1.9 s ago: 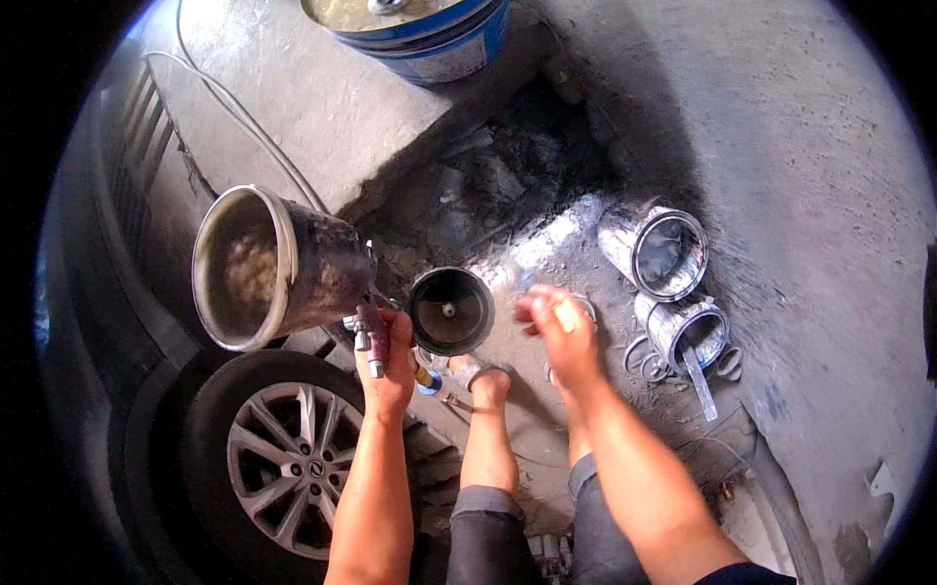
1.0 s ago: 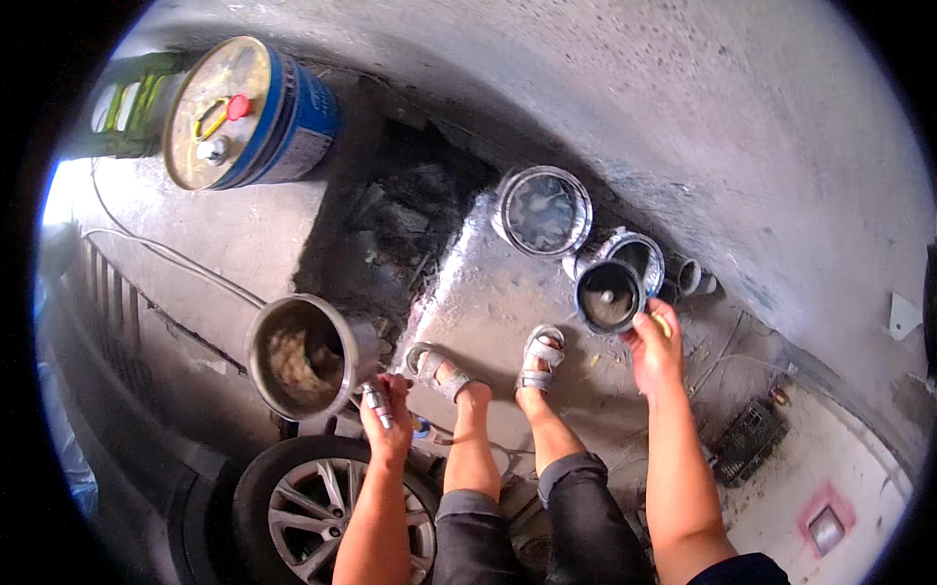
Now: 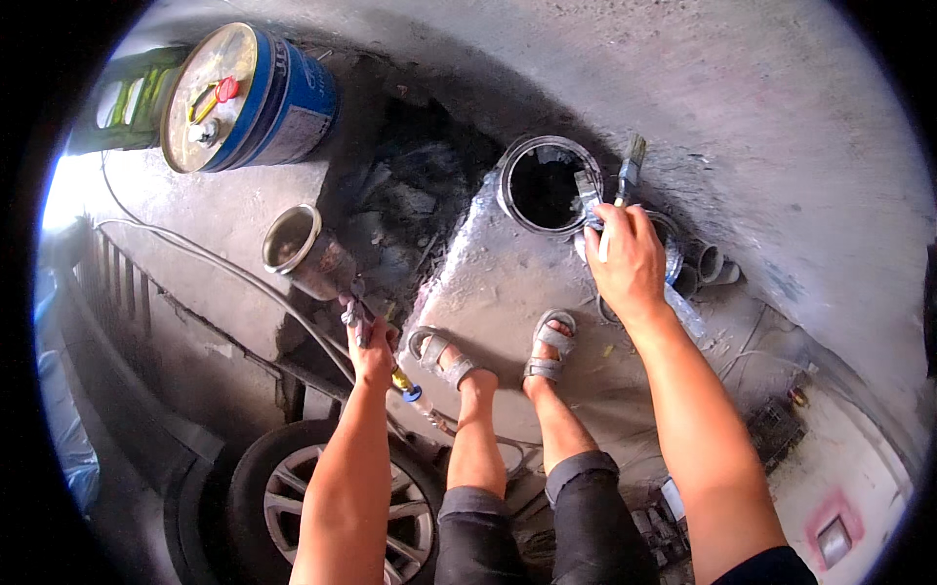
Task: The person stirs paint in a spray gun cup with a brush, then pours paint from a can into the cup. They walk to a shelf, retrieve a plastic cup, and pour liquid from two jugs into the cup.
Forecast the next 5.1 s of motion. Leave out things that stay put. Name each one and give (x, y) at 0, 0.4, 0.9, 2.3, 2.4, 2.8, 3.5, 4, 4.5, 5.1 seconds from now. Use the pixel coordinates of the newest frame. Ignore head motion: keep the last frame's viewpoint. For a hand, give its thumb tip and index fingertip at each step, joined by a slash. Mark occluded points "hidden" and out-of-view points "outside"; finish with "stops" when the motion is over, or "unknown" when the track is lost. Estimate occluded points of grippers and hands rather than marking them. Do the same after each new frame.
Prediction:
spray gun with metal cup: (334, 281) (342, 275) (336, 289) (397, 270) (382, 275) (333, 324) (263, 377) (299, 405) (330, 354) (346, 335)
round black cup lid: (589, 200) (603, 210) (582, 213) (605, 230) (604, 229) (516, 267) (318, 369) (338, 339) (366, 317) (368, 333)
wooden-handled paint brush: (624, 190) (638, 201) (616, 206) (657, 248) (652, 253) (583, 292) (503, 201) (464, 161) (364, 21) (234, 47)
left hand: (382, 318)/(366, 306) (388, 318)/(378, 314) (378, 334)/(359, 335) (420, 359)/(415, 351) (417, 360)/(412, 354) (391, 387)/(396, 390) (315, 405)/(316, 411) (327, 388)/(329, 387) (353, 374)/(349, 363) (365, 370)/(363, 362)
right hand: (592, 233)/(602, 210) (598, 244)/(611, 222) (584, 247)/(597, 224) (623, 257)/(642, 249) (624, 254)/(645, 247) (553, 293)/(568, 276) (353, 339)/(352, 323) (467, 157)/(473, 151) (350, 53)/(383, 67) (251, 54)/(254, 46)

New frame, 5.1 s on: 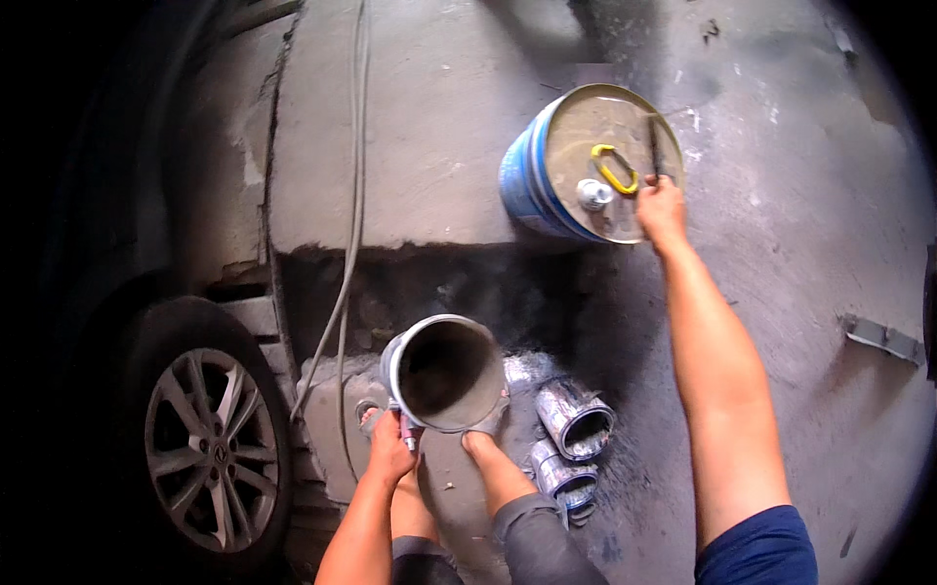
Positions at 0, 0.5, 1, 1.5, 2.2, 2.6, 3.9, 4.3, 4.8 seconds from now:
spray gun with metal cup: (425, 383) (419, 367) (415, 354) (415, 369) (417, 377) (436, 358) (402, 374) (415, 378) (438, 394)
round black cup lid: (452, 411) (439, 415) (423, 405) (408, 422) (412, 432) (434, 407) (413, 417) stops
wooden-handled paint brush: (654, 158) (620, 144) (543, 196) (444, 321) (447, 339) (519, 257) (597, 286) (498, 428) (567, 443)
blue metal drum with yellow handle: (590, 164) (589, 166) (563, 217) (500, 260) (502, 268) (540, 243) (585, 168) stops
left hand: (418, 424)/(415, 413) (415, 414)/(408, 410) (404, 410)/(398, 399) (385, 419)/(388, 414) (392, 428)/(394, 419) (411, 410)/(409, 401) (391, 418)/(387, 411) (381, 418)/(388, 402) (395, 420)/(402, 409)
right hand: (649, 187)/(652, 177) (621, 174)/(619, 176) (554, 237)/(561, 241) (452, 345)/(462, 347) (455, 362)/(458, 356) (529, 289)/(543, 293) (602, 313)/(639, 315) (530, 455)/(519, 423) (589, 486)/(582, 460)

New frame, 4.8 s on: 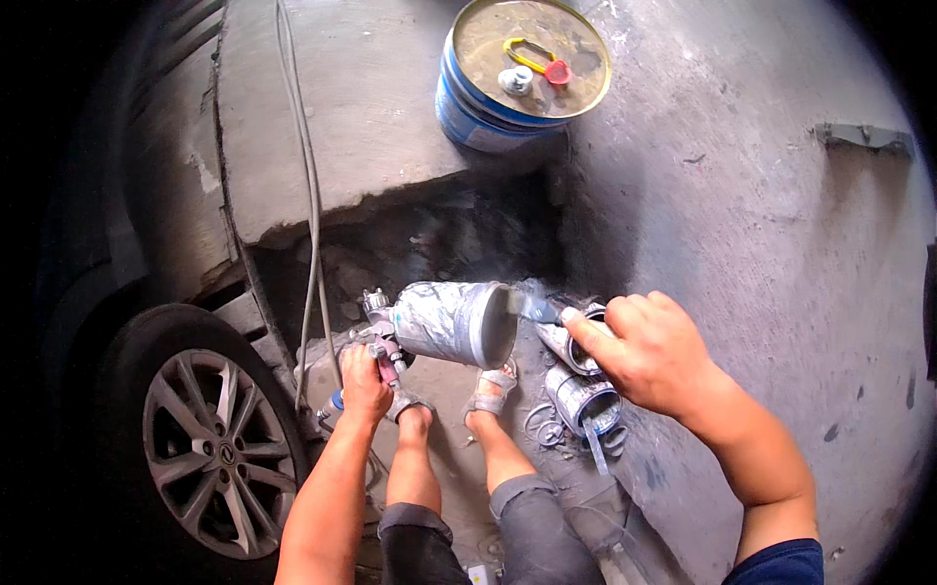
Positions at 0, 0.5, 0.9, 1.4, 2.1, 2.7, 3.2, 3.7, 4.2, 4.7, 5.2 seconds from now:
spray gun with metal cup: (422, 325) (448, 335) (455, 343) (457, 355) (444, 338) (455, 342) (460, 347) (460, 346) (456, 341) (450, 343) (455, 334)
round black cup lid: (403, 355) (424, 362) (432, 370) (437, 382) (435, 381) (436, 390) (442, 397) (447, 404) (434, 395) (435, 379) (437, 370)
wooden-handled paint brush: (553, 313) (580, 369) (598, 362) (574, 363) (575, 355) (597, 333) (575, 369) (581, 356) (586, 343) (592, 332) (577, 375)
left hand: (384, 364)/(388, 349) (407, 364)/(407, 354) (411, 373)/(415, 362) (417, 381)/(421, 372) (408, 379)/(416, 363) (421, 385)/(414, 380) (431, 391)/(417, 388) (430, 399)/(419, 392) (422, 388)/(409, 386) (416, 379)/(416, 367) (416, 373)/(419, 358)
right hand: (595, 362)/(577, 330) (616, 388)/(612, 365) (610, 394)/(613, 379) (583, 382)/(586, 367) (608, 359)/(600, 362) (610, 348)/(613, 344) (601, 364)/(614, 360) (552, 348)/(549, 341) (624, 364)/(613, 352) (617, 350)/(619, 337) (601, 376)/(603, 363)

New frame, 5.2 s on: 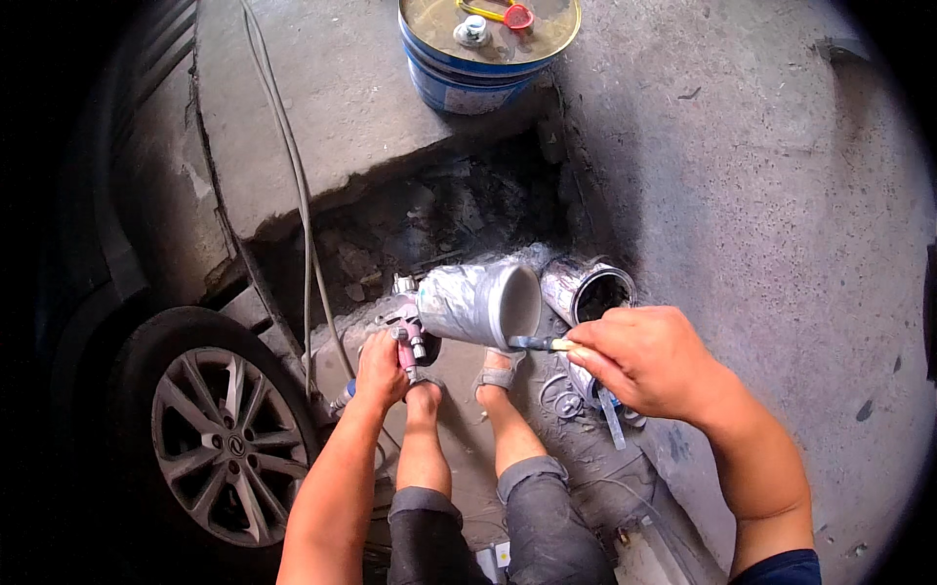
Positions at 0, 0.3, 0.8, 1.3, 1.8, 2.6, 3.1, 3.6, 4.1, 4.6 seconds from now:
spray gun with metal cup: (444, 307) (443, 312) (444, 312) (435, 302) (374, 300) (255, 157) (297, 115) (305, 127) (248, 160) (271, 193)
round black cup lid: (427, 347) (433, 353) (432, 356) (430, 355) (447, 383) (426, 417) (446, 457) (449, 500) (399, 442) (409, 401)
wooden-handled paint brush: (553, 344) (524, 334) (554, 293) (566, 331) (644, 238) (560, 231) (577, 234) (545, 236) (562, 226) (524, 231)
left hand: (406, 351)/(408, 335) (403, 352)/(412, 339) (404, 353)/(412, 345) (408, 353)/(406, 348) (413, 375)/(405, 379) (368, 361)/(365, 338) (377, 382)/(433, 284) (398, 415)/(455, 345) (352, 371)/(343, 365) (352, 350)/(348, 338)
right hand: (583, 344)/(585, 328) (547, 330)/(555, 319) (576, 290)/(570, 305) (619, 327)/(617, 315) (691, 266)/(696, 252) (660, 240)/(638, 238) (679, 229)/(654, 234) (648, 201)/(640, 225) (661, 219)/(643, 230) (602, 230)/(586, 235)

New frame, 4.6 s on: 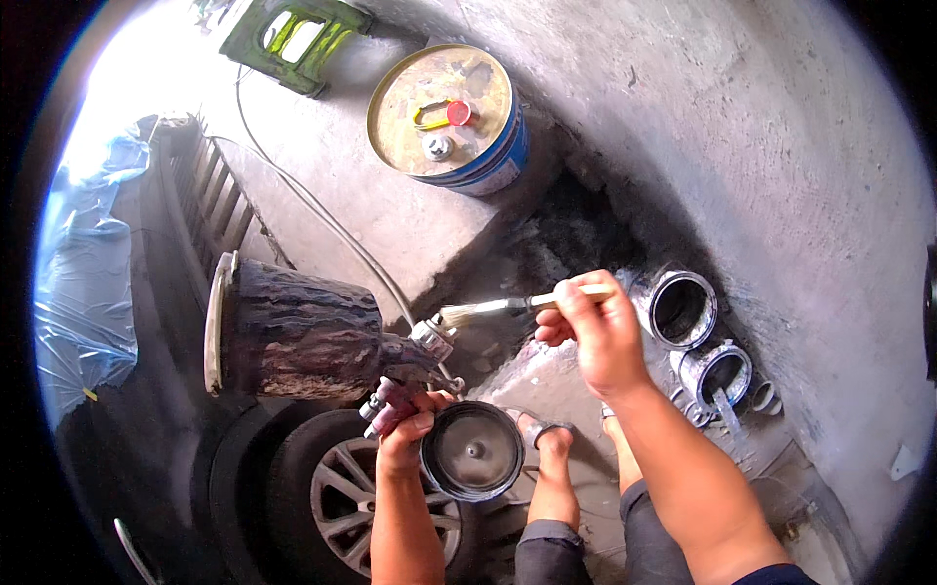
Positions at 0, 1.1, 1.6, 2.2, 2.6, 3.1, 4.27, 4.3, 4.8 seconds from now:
spray gun with metal cup: (344, 344) (438, 397) (470, 343) (513, 341) (505, 385) (520, 404) (493, 415) stops
round black cup lid: (473, 450) (525, 394) (603, 369) (625, 394) (626, 373) (622, 359) (642, 357) (648, 355) (661, 343)
wooden-handled paint brush: (527, 303) (496, 114) stops
left hand: (424, 423)/(422, 415) (491, 418)/(491, 423) (509, 394)/(499, 382) (528, 395)/(512, 386) (525, 437)/(521, 428) (525, 465)/(513, 460) (526, 466)/(519, 468) stops
right hand: (572, 283)/(569, 289) (552, 390)/(554, 362) (630, 378)/(635, 362) (643, 401)/(647, 389) (647, 384)/(652, 366) (646, 371)/(651, 350) (669, 363)/(668, 348) (675, 362)/(672, 347) (691, 355)/(689, 341)

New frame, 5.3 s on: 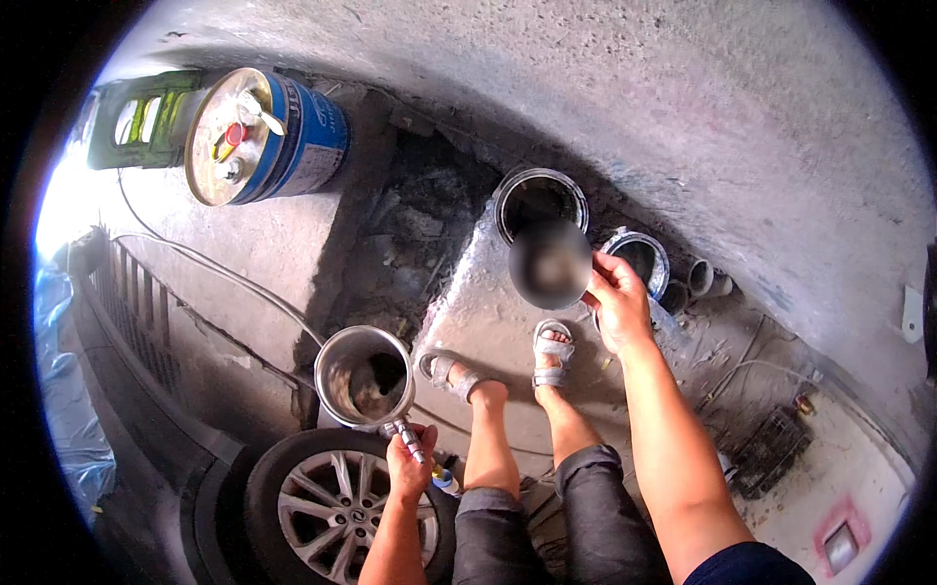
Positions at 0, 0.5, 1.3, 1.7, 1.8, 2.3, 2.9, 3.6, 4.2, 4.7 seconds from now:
spray gun with metal cup: (376, 393) (385, 388) (386, 389) (386, 385) (383, 387) (367, 329) (347, 314) (453, 390) (546, 306) (575, 302)
round black cup lid: (550, 265) (546, 258) (628, 307) (642, 276) (641, 278) (642, 284) (638, 285) (655, 315) (672, 361) (670, 375)
left hand: (434, 430)/(429, 436) (438, 427)/(434, 435) (438, 426)/(433, 432) (436, 425)/(432, 430) (432, 425)/(429, 429) (411, 376)/(396, 369) (391, 365)/(376, 352) (452, 422)/(449, 401) (507, 387)/(503, 343) (530, 390)/(523, 340)
right hand: (584, 265)/(583, 250) (584, 260)/(582, 246) (653, 310)/(655, 298) (643, 292)/(657, 270) (637, 299)/(649, 275) (647, 304)/(659, 278) (644, 306)/(658, 283) (660, 334)/(679, 321) (680, 375)/(691, 366) (675, 388)/(686, 380)

